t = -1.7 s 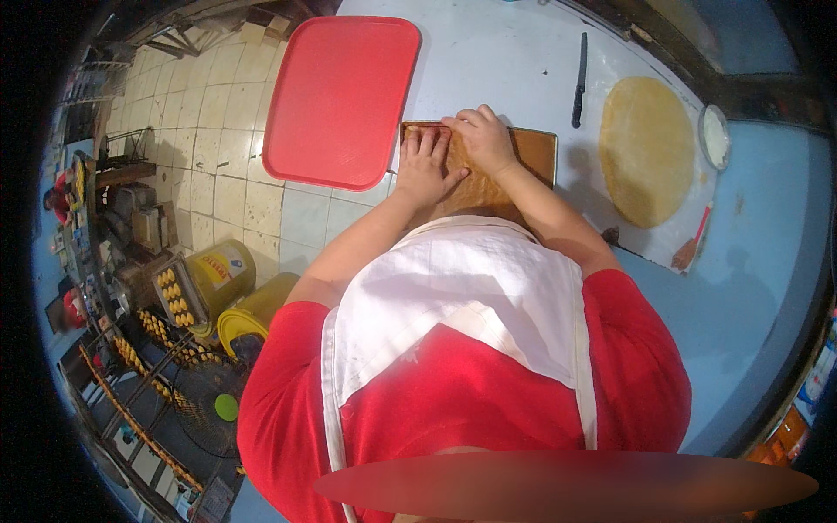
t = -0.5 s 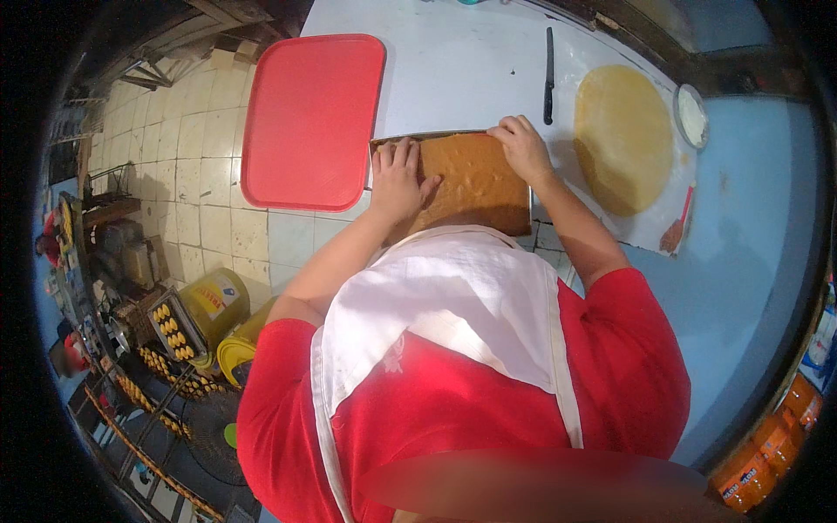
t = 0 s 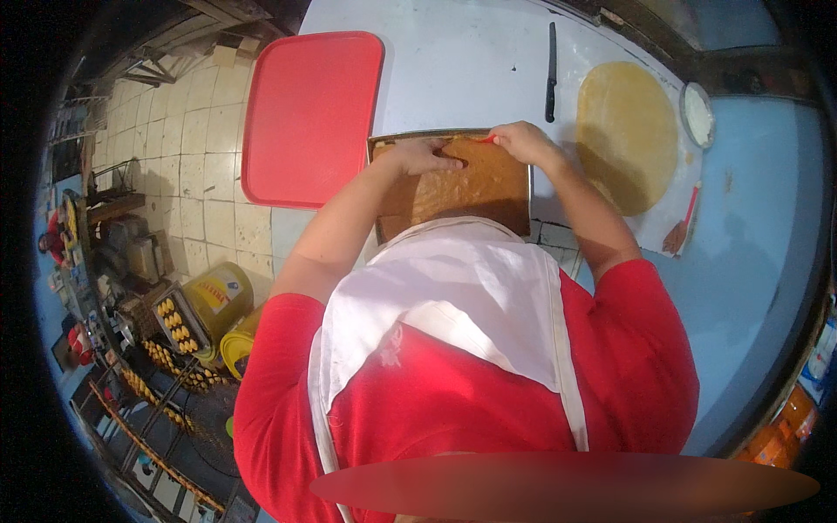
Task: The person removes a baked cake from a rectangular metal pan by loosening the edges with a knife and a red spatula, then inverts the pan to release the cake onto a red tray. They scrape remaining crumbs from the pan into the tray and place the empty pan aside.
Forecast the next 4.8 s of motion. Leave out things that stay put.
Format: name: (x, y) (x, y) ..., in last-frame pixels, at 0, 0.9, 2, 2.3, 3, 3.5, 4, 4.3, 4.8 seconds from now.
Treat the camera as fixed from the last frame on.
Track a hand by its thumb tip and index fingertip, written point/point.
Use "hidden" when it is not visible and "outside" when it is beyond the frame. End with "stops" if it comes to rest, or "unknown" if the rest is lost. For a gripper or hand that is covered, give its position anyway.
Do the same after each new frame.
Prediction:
rectangular metal baking pan: (451, 186) (465, 172) (450, 170) (450, 170) (450, 170) (450, 170) (451, 166) (454, 163) (453, 173)
golden brown sponge cake: (452, 187) (466, 173) (451, 172) (451, 172) (451, 172) (451, 172) (451, 168) (454, 166) (454, 173)
red plastic scraper: (483, 137) (556, 144) (422, 92) (423, 105) (427, 100) (460, 104) (465, 87) (527, 108) (531, 148)
left hand: (463, 169)/(444, 146) (424, 124)/(425, 115) (457, 143)/(429, 104) (456, 144)/(430, 108) (455, 149)/(432, 112) (453, 114)/(425, 108) (431, 98)/(420, 95) (426, 89)/(423, 87) (379, 195)/(371, 170)
right hand: (496, 141)/(493, 138) (580, 144)/(574, 139) (448, 92)/(439, 84) (437, 106)/(430, 102) (453, 100)/(443, 95) (478, 106)/(477, 104) (489, 101)/(484, 96) (548, 118)/(545, 110) (549, 149)/(544, 145)

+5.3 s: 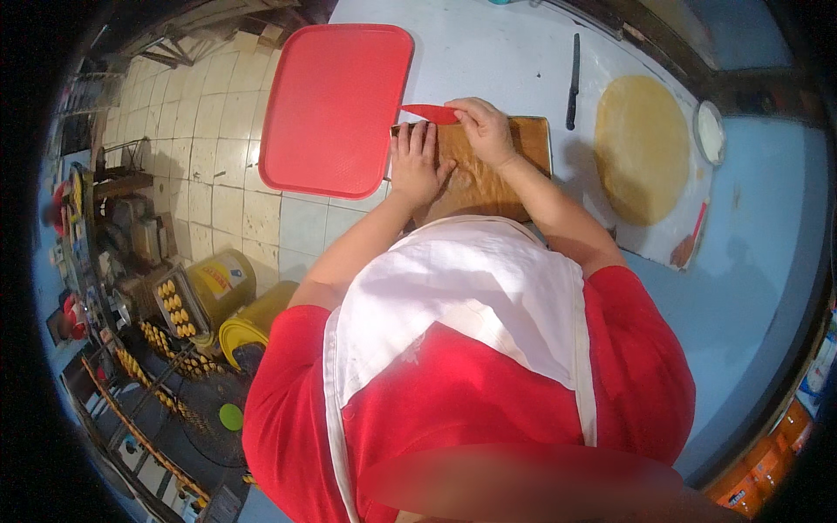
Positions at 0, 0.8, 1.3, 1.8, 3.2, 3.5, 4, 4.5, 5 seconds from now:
rectangular metal baking pan: (472, 171) (472, 171) (472, 171) (472, 171) (466, 146) (501, 156) (497, 173) (518, 92) (498, 132)
golden brown sponge cake: (472, 174) (473, 184) (478, 171) (478, 181) (474, 141) (503, 143) (498, 145) (541, 75) (502, 128)
red plastic scraper: (434, 114) (449, 140) (512, 104) (536, 131) (545, 54) stops
left hand: (452, 160)/(431, 122) (453, 187)/(435, 154) (461, 157)/(438, 123) (479, 170)/(464, 147) (406, 124)/(424, 109) (434, 125)/(435, 111) (422, 126)/(441, 139) (373, 158)/(330, 37) (389, 114)/(391, 68)
right hand: (457, 113)/(450, 104) (457, 145)/(455, 143) (528, 129)/(519, 123) (523, 146)/(519, 146) (551, 131)/(528, 139) (574, 135)/(537, 140) (565, 145)/(535, 146) (678, 149)/(637, 89) (628, 150)/(586, 114)

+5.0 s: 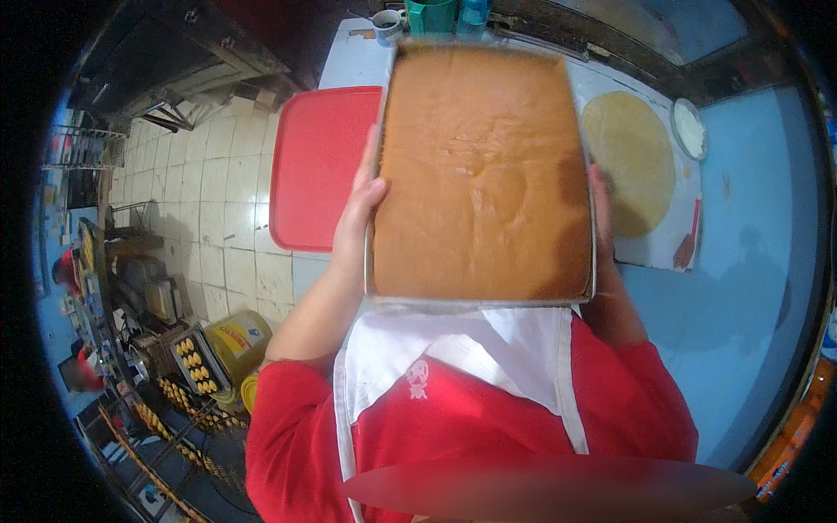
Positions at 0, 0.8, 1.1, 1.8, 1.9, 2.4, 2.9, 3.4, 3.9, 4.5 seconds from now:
rectangular metal baking pan: (480, 177) (475, 159) (479, 153) stops
golden brown sponge cake: (480, 174) (476, 153) (476, 152) (476, 152) (476, 152) (475, 153) (484, 139) (484, 145) (484, 157) (390, 150)
red plastic tray: (328, 167) (328, 167) (332, 172) (349, 164) stops
left hand: (382, 176)/(380, 132) (427, 166)/(422, 148) (420, 205)/(407, 169) (411, 208)/(399, 197) (408, 205)/(424, 213) (413, 189)/(440, 188) (419, 174)/(444, 167) (444, 142)/(467, 136) (438, 159)/(461, 150) (344, 171)/(368, 158)
right hand: (600, 169)/(557, 145) (532, 162)/(524, 155) (539, 163)/(540, 158) (552, 194)/(555, 183) (537, 204)/(519, 207) (529, 191)/(501, 198) (553, 190)/(518, 188) (521, 174)/(499, 169) (526, 170)/(504, 169) (449, 156)/(425, 158)

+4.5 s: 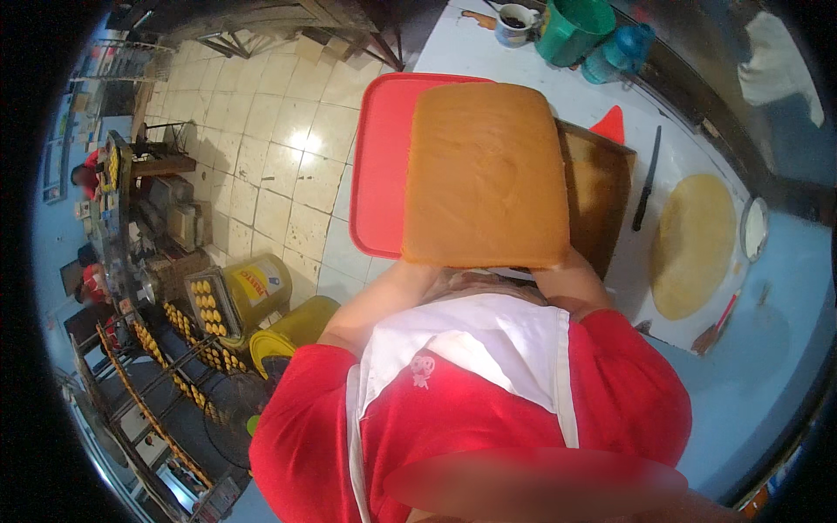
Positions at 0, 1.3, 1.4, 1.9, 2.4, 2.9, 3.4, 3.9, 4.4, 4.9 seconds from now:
rectangular metal baking pan: (582, 196) (582, 196) (582, 196) (582, 196) (582, 196) (582, 196) (582, 196) (582, 196) (565, 195) (392, 180)
golden brown sponge cake: (487, 175) (430, 171) (431, 170) (431, 165) (424, 176) stops
red plastic tray: (399, 165) (399, 165) (399, 165) (433, 167) stops
left hand: (431, 186)/(460, 177) (383, 173)/(417, 170) (378, 173)/(411, 171) (369, 184)/(378, 181) (375, 210)/(375, 189) (378, 209)/(375, 189) (383, 115)/(395, 109) (400, 128)/(387, 97) (508, 286)/(503, 270) (375, 304)/(372, 273)
right hand: (540, 192)/(515, 186) (499, 224)/(479, 220) (494, 222)/(475, 218) (495, 217)/(493, 210) (467, 214)/(474, 199) (462, 212)/(473, 198) (480, 113)/(485, 113) (565, 159)/(582, 144) (597, 215)/(601, 218) (602, 130)/(625, 127)

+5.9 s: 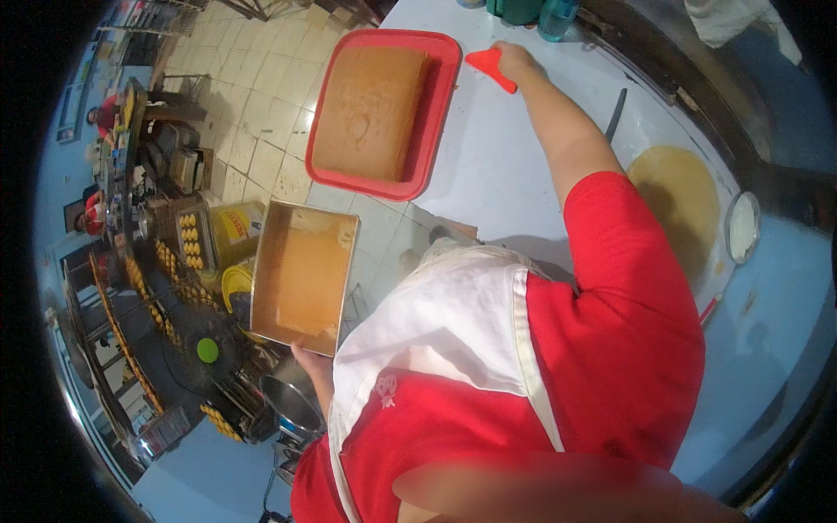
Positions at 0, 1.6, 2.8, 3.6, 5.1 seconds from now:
rectangular metal baking pan: (303, 277) (400, 246) (378, 249) (317, 173) (405, 102)
red plastic scraper: (492, 67) (548, 101) (436, 148) (498, 69) outside
left hand: (297, 336)/(303, 323) (363, 285)/(365, 271) (350, 295)/(353, 295) (271, 253)/(278, 235) (253, 196)/(281, 105)
right hand: (503, 57)/(495, 49) (553, 112)/(553, 91) (430, 134)/(429, 130) (505, 81)/(502, 65) outside

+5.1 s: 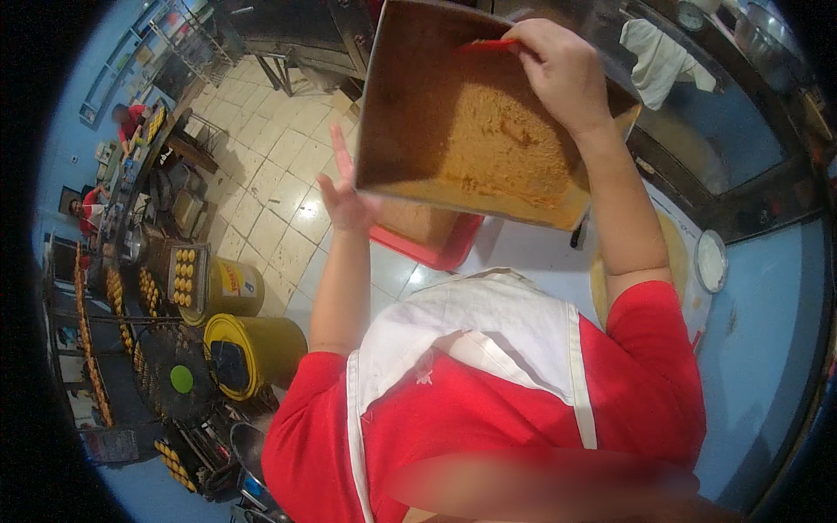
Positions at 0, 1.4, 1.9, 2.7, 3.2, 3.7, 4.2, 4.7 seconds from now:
rectangular metal baking pan: (487, 118) (475, 169) (483, 159) (439, 144) (458, 157) (476, 156) (445, 125) (449, 161)
red plastic scraper: (489, 46) (497, 66) (462, 54) (502, 50) (463, 80) (445, 95) (469, 48) (488, 61)
left hand: (346, 172)/(368, 128) (419, 198)/(402, 146) (418, 183)/(399, 120) (366, 193)/(354, 163) (377, 186)/(370, 156) (392, 170)/(383, 130) (378, 196)/(384, 171) (399, 188)/(375, 147)
right hand: (517, 47)/(508, 36) (498, 62)/(500, 55) (478, 56)/(466, 45) (507, 55)/(509, 49) (471, 73)/(468, 66) (451, 93)/(451, 80) (485, 61)/(487, 51) (493, 61)/(496, 60)

